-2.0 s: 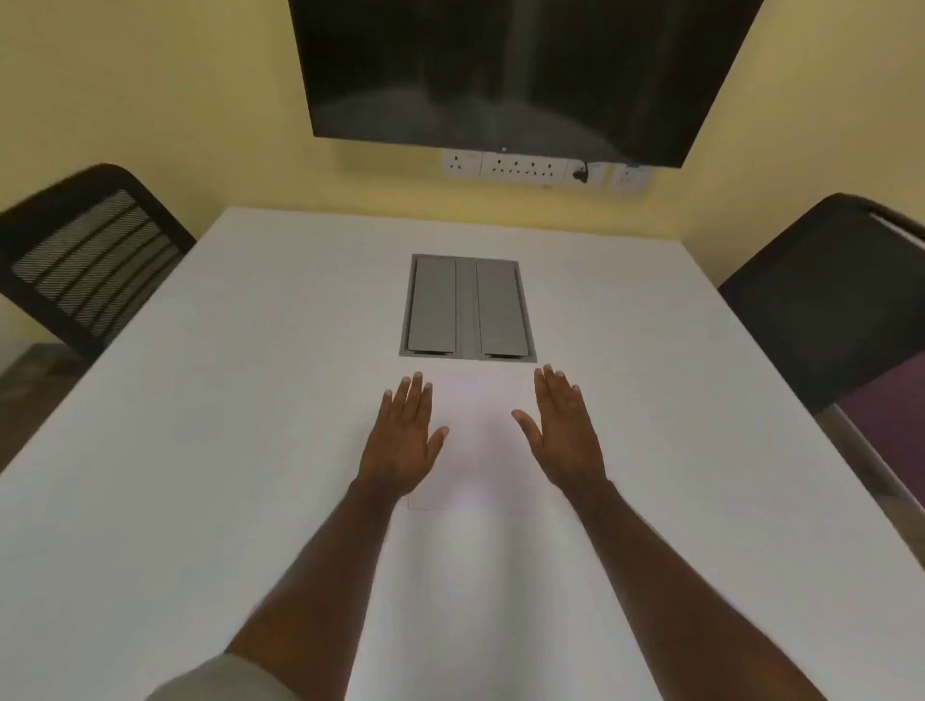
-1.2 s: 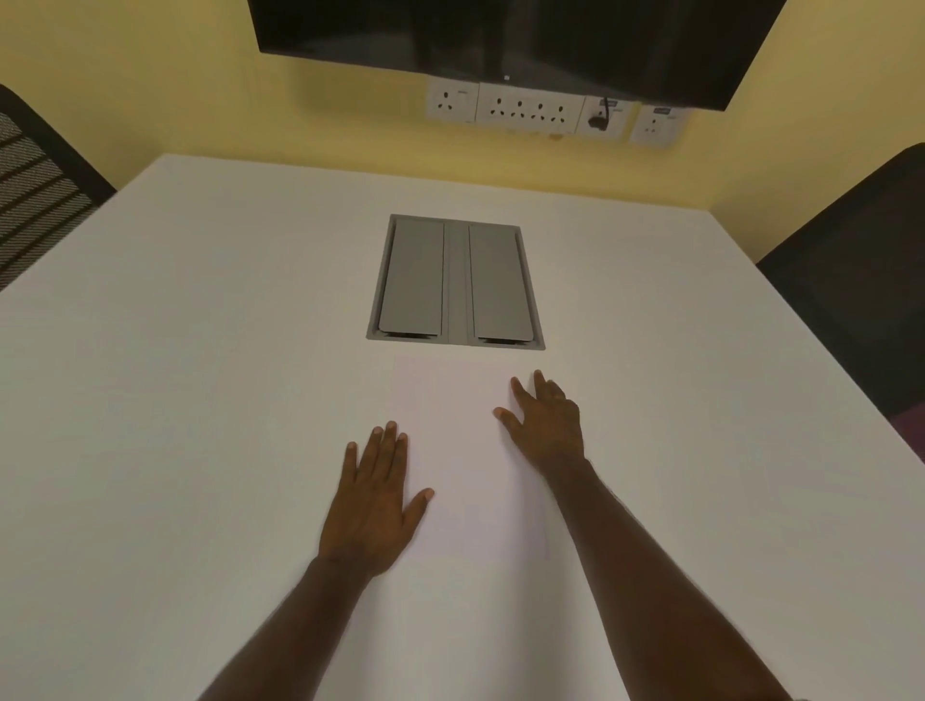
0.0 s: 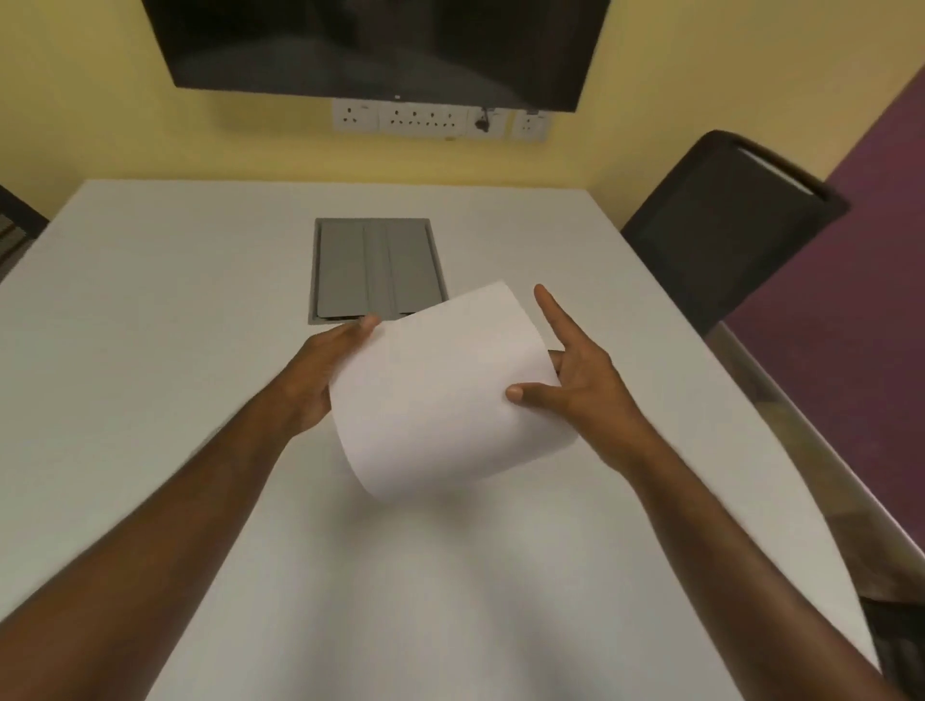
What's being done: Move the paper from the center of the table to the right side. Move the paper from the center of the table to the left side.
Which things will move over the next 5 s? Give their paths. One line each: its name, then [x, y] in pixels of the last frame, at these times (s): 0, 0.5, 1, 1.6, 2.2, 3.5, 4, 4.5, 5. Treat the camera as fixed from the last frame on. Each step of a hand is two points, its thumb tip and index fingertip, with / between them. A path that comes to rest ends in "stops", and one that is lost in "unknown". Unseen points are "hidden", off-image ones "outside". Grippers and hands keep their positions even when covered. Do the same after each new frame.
white paper sheet: [445, 393] [891, 670] [700, 641] [691, 636] hidden hidden hidden hidden hidden
white paper sheet: hidden [378, 383] [378, 383] [378, 383] [378, 383] [400, 400] [347, 391] [192, 638] outside
left hand: [379, 320]/[397, 328] [666, 517]/[663, 525] [640, 592]/[635, 598] [634, 598]/[619, 602] [477, 425]/[451, 390] [375, 410]/[347, 380] [314, 390]/[265, 362] outside/[29, 571] outside
right hand: [507, 391]/[543, 289] outside/[864, 472] [754, 622]/[749, 556] [743, 614]/[761, 549] [679, 425]/[679, 398] [419, 352]/[418, 338] [352, 343]/[366, 286] [279, 539]/[281, 518] outside

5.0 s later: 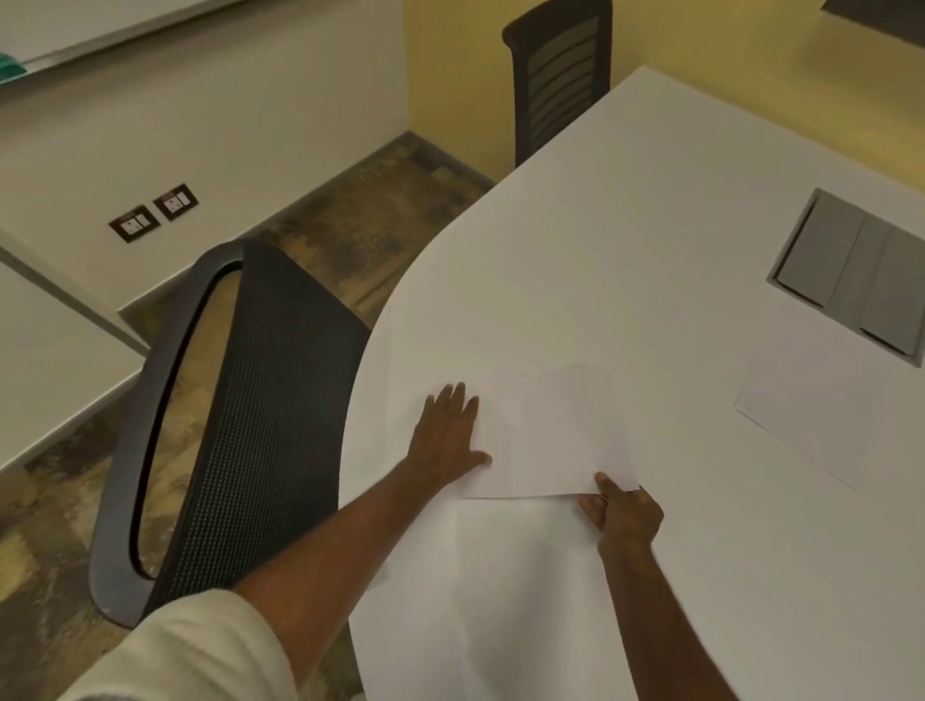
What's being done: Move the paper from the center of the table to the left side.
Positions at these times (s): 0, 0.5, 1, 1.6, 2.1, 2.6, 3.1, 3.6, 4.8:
white paper sheet: [546, 431] [514, 426] [543, 431] [543, 431] [543, 431] hidden hidden hidden hidden
left hand: [488, 454]/[470, 393] [465, 464]/[442, 402] [492, 445]/[462, 390] [578, 505]/[522, 397] [291, 398]/[173, 210] unknown
right hand: [593, 480]/[603, 479] [598, 455]/[628, 459] [592, 465]/[630, 432] [616, 494]/[664, 426] [455, 364]/[547, 205] unknown

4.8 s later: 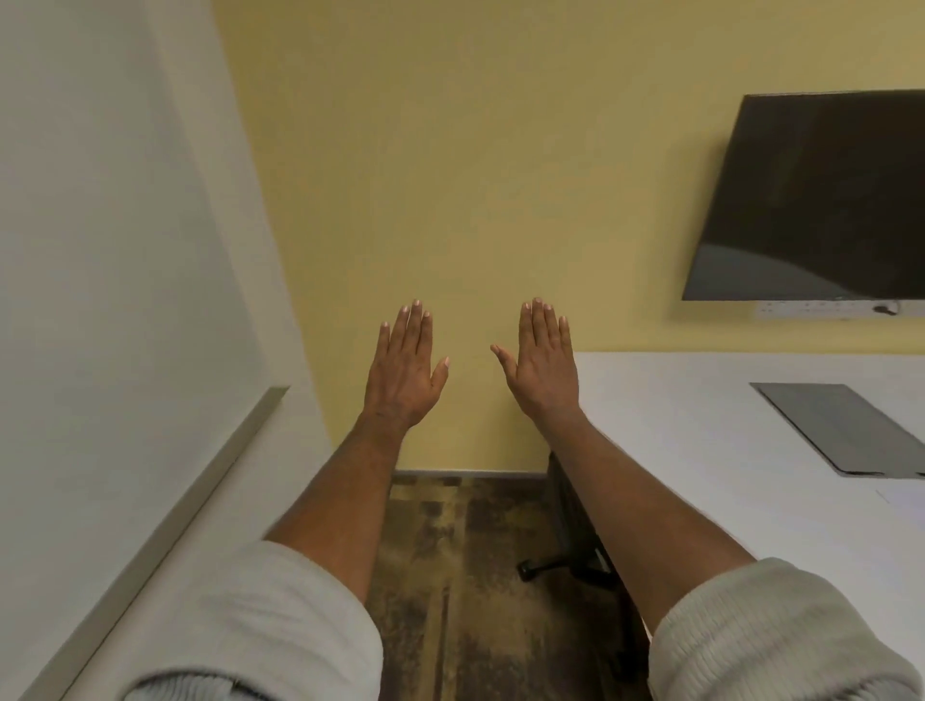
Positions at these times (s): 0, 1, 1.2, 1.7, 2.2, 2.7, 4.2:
white paper sheet: [905, 503] [905, 503] [905, 503] [905, 503] [905, 503] [905, 503] [879, 344]
left hand: [443, 358]/[420, 313] [748, 291]/[754, 267] [804, 312]/[816, 289] [917, 375]/outside outside outside [858, 351]/[863, 354]
right hand: [497, 345]/[531, 307] [812, 286]/[866, 273] [880, 320]/outside outside outside outside outside

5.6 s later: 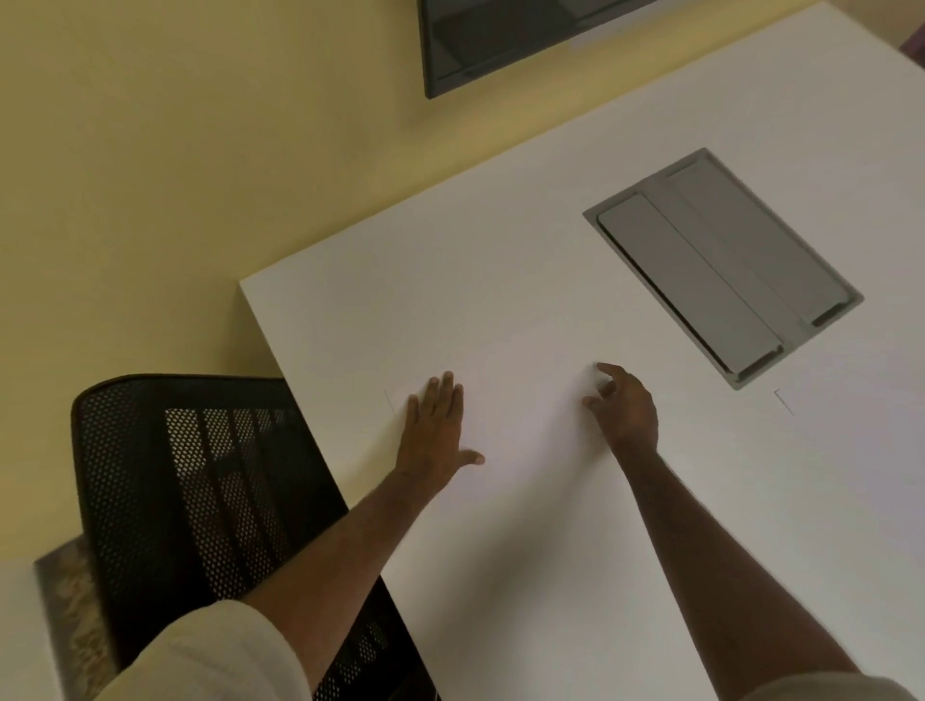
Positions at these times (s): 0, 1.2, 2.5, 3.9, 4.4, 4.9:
white paper sheet: [509, 412] [560, 431] hidden hidden hidden hidden
left hand: [482, 453]/[454, 383] [648, 268]/[663, 174] unknown
right hand: [586, 400]/[595, 368] [753, 312]/[845, 260] unknown

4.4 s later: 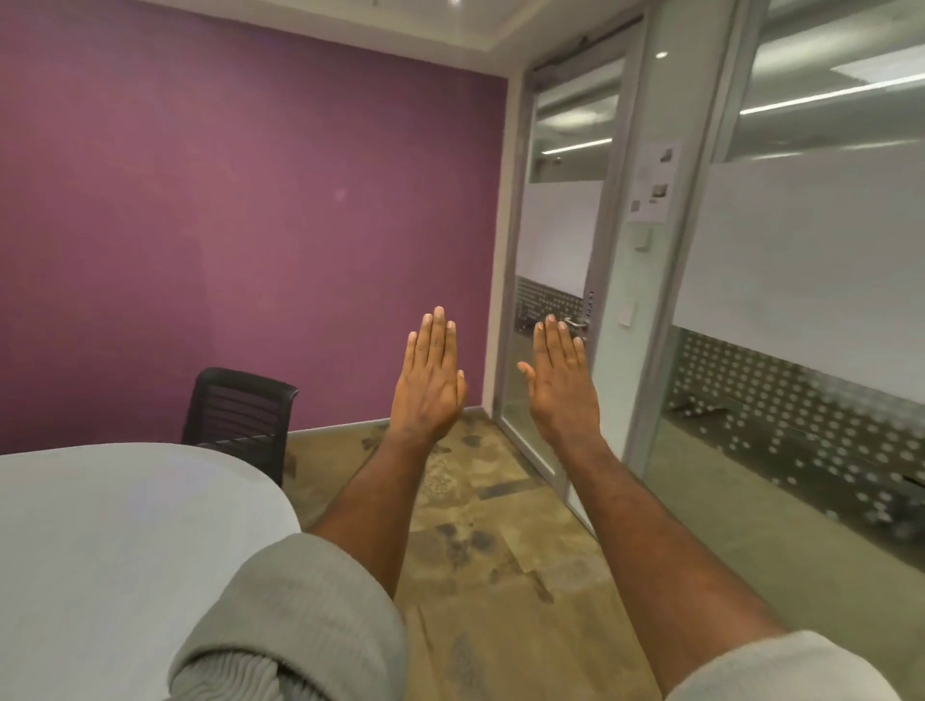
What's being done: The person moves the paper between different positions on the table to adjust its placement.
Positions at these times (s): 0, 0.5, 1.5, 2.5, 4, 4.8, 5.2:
left hand: [454, 370]/[443, 324] [410, 329]/[400, 296] [337, 279]/[327, 261] [199, 268]/[184, 254] outside outside outside
right hand: [526, 362]/[545, 326] [459, 321]/[471, 298] [366, 275]/[369, 263] [224, 263]/[221, 251] outside outside outside

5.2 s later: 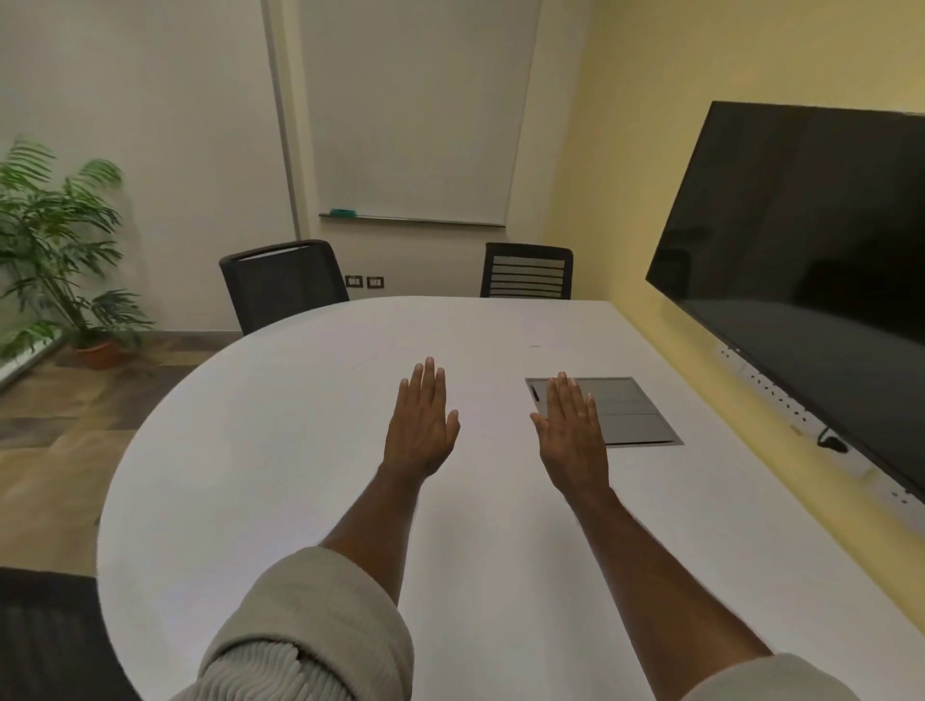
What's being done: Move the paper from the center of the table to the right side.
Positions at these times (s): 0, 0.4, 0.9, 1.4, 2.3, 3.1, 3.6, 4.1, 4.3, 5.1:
white paper sheet: [488, 415] [488, 415] [488, 415] [488, 415] [500, 344] [685, 444] [681, 561] [670, 582] stops
left hand: [453, 409]/[436, 370] [461, 392]/[441, 369] [470, 386]/[456, 377] [464, 417]/[454, 401] [475, 340]/[471, 345] [687, 402]/[686, 410] [640, 551]/[633, 560] [643, 577]/[634, 587] [640, 581]/[631, 588] [627, 557]/[618, 577]
right hand: [539, 417]/[557, 384] [528, 399]/[543, 373] [517, 394]/[527, 380] [506, 402]/[519, 388] [542, 355]/[555, 320] [711, 449]/[693, 448] [719, 542]/[725, 528] [707, 564]/[719, 551] [706, 565]/[719, 552] [710, 556]/[714, 547]

